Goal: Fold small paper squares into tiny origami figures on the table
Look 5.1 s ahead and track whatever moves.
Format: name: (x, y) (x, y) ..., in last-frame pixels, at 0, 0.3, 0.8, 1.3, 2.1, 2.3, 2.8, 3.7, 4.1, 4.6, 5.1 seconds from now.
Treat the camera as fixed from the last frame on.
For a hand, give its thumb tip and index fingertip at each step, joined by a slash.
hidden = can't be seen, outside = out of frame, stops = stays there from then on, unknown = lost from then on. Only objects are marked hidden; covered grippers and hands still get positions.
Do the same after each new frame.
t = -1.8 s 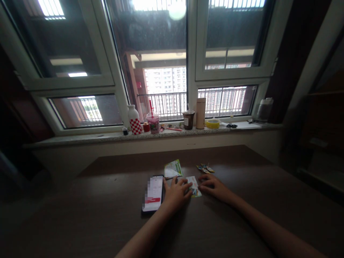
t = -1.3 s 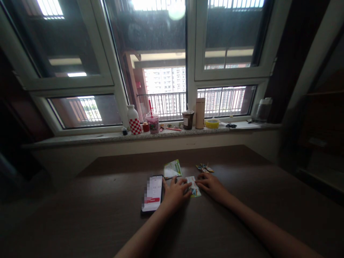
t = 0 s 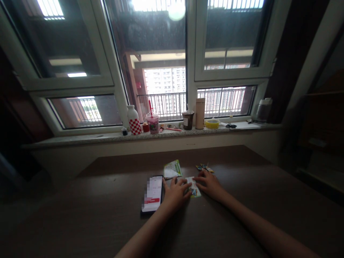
right hand: (196, 183)/(193, 179) (197, 187)/(193, 179) (201, 198)/(195, 182) (200, 190)/(199, 188) (198, 183)/(194, 180) (198, 183)/(194, 177) (198, 184)/(194, 177) (200, 195)/(195, 180) (200, 196)/(196, 183) (199, 188)/(200, 191) (198, 183)/(195, 182)

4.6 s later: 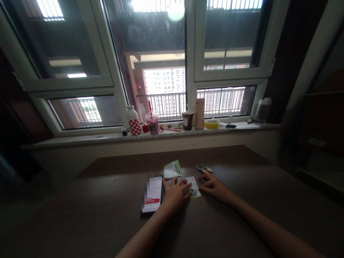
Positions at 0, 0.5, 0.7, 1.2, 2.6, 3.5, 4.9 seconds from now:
right hand: (199, 188)/(200, 191) (198, 183)/(195, 182) (198, 184)/(194, 179) (199, 183)/(194, 176) (197, 190)/(194, 189) (196, 188)/(195, 188) (197, 190)/(191, 188)

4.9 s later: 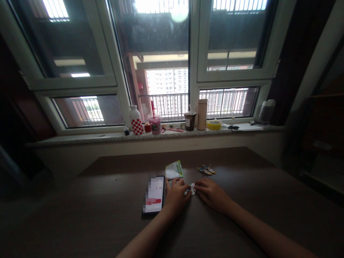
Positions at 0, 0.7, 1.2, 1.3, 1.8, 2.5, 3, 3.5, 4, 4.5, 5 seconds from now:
right hand: (199, 192)/(192, 189) (198, 192)/(192, 190) (198, 192)/(191, 190) (198, 192)/(191, 190) (197, 192)/(191, 189) (197, 192)/(191, 189) (197, 191)/(191, 189) (199, 193)/(194, 193) (199, 195)/(193, 196) (200, 196)/(193, 196) (197, 191)/(191, 191)

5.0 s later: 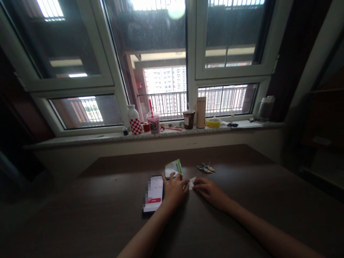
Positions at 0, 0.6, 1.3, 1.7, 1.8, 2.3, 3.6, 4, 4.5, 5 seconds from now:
left hand: (189, 185)/(190, 182) (192, 186)/(189, 183) (193, 187)/(189, 183) stops
right hand: (197, 189)/(191, 189) (197, 186)/(193, 185) (198, 186)/(195, 184) (200, 183)/(196, 180) (201, 182)/(197, 179) (199, 182)/(195, 180) (200, 181)/(201, 181) (199, 183)/(201, 182) (198, 189)/(201, 181) (197, 187)/(201, 181)

